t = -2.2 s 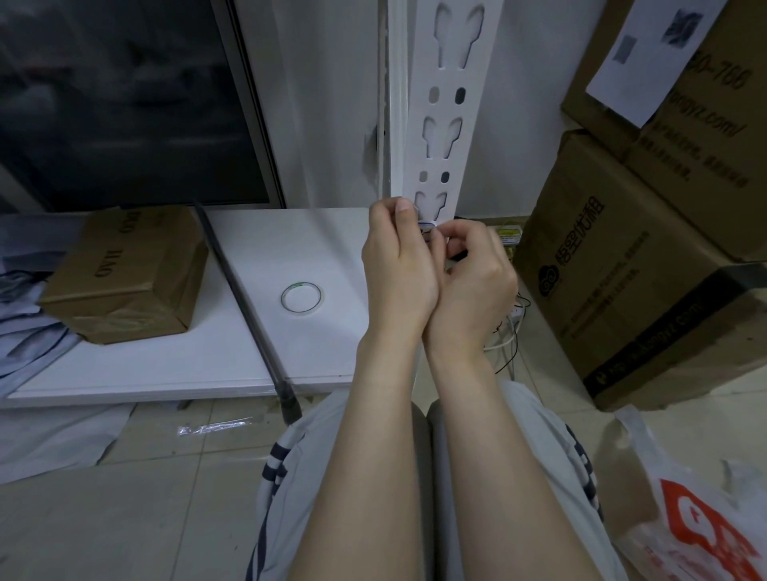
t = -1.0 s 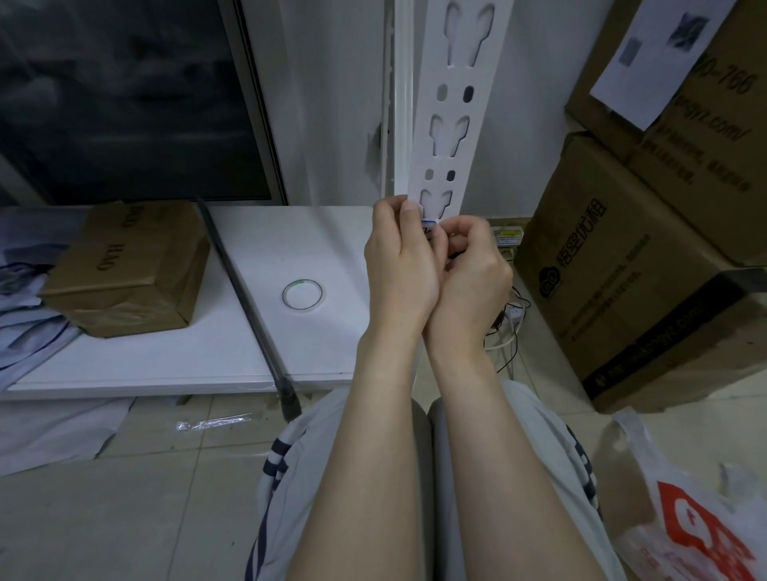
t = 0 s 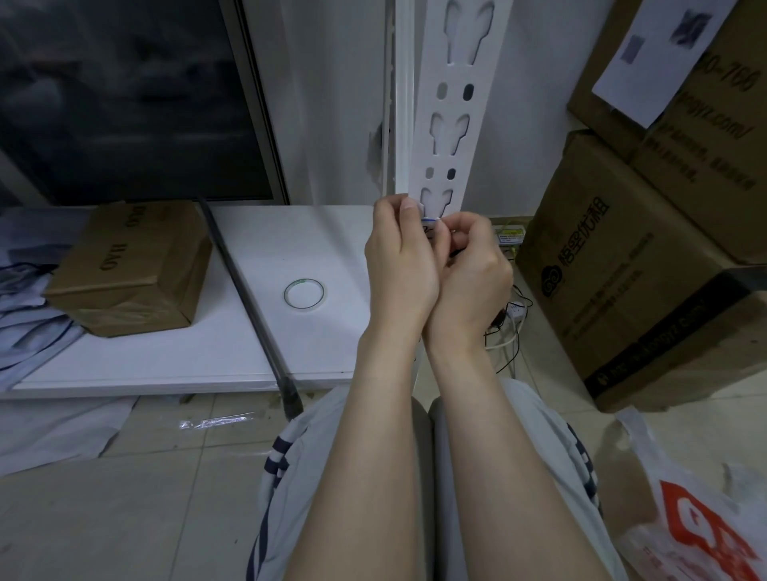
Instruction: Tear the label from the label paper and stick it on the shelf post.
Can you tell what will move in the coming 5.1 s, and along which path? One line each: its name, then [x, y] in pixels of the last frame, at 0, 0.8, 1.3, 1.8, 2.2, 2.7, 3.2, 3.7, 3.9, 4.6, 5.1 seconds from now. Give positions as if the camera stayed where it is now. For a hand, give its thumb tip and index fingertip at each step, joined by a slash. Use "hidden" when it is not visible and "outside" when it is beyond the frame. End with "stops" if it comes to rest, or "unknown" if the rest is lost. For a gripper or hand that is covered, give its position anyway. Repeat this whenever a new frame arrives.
left hand: [404, 202]/[419, 211] [404, 201]/[419, 211] [405, 203]/[419, 207] [404, 201]/[418, 208] [407, 208]/[418, 204] [418, 235]/[417, 200] [415, 235]/[415, 202] [410, 239]/[416, 203] stops
right hand: [446, 218]/[447, 223] [439, 221]/[442, 224] [437, 221]/[451, 221] [439, 224]/[438, 225] [434, 224]/[446, 219] [440, 223]/[438, 229] [432, 223]/[436, 230] [429, 225]/[438, 229] [432, 226]/[441, 229] [426, 223]/[432, 232] [425, 230]/[426, 233]

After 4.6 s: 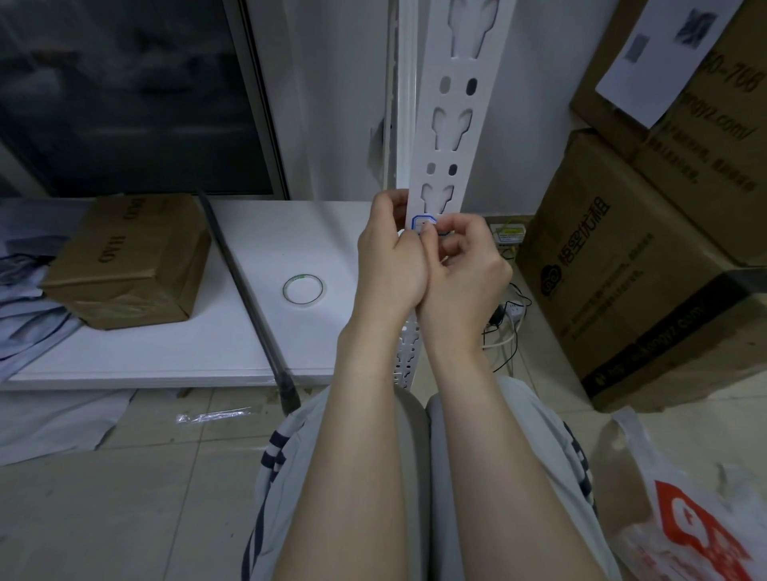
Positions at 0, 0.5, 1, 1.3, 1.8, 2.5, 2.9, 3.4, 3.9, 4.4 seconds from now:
small white label with blue border: [423, 222] [423, 222] [423, 222] [423, 222] [423, 219] [426, 216] [432, 216] [438, 215] [420, 212] [421, 217]
left hand: [410, 235]/[417, 200] [409, 237]/[416, 198] [410, 234]/[417, 198] [409, 235]/[417, 198] [410, 233]/[418, 197] [405, 219]/[404, 192] [407, 202]/[409, 190] [423, 209]/[422, 205] [402, 208]/[405, 202] [403, 212]/[408, 205]
right hand: [427, 219]/[433, 228] [425, 226]/[427, 229] [426, 220]/[437, 223] [428, 226]/[427, 228] [428, 220]/[432, 222] [437, 217]/[433, 223] [451, 215]/[432, 226] [454, 215]/[435, 225] [463, 219]/[461, 226] [449, 223]/[448, 212]

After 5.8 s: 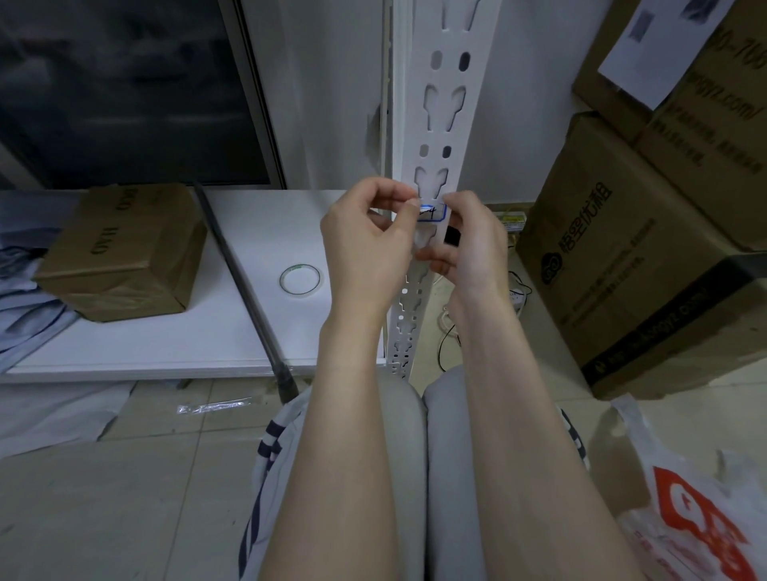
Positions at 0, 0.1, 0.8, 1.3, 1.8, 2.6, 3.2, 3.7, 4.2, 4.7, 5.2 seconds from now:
right hand: [442, 202]/[434, 209] [438, 207]/[436, 208] [444, 207]/[435, 207] [443, 208]/[438, 199] [443, 213]/[437, 204] [438, 227]/[430, 203] [440, 225]/[430, 201] [442, 211]/[438, 204] [446, 207]/[436, 211] [441, 228]/[430, 204] [444, 214]/[439, 205]

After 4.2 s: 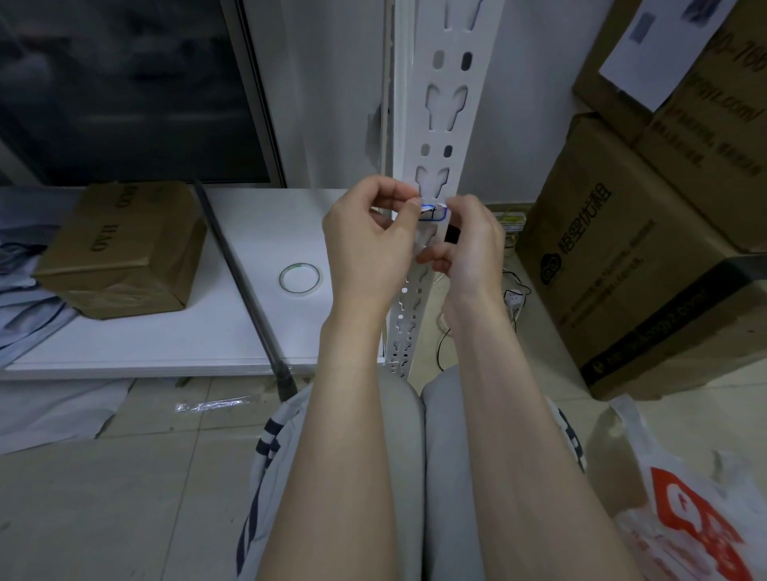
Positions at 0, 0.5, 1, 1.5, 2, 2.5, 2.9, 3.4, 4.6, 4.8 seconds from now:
right hand: [446, 206]/[436, 210] [441, 227]/[430, 203] [444, 213]/[439, 204] [442, 225]/[431, 202] [440, 229]/[429, 204] [444, 212]/[439, 207] [433, 231]/[429, 204] [439, 215]/[434, 201] [438, 234]/[433, 201] [436, 221]/[461, 209]

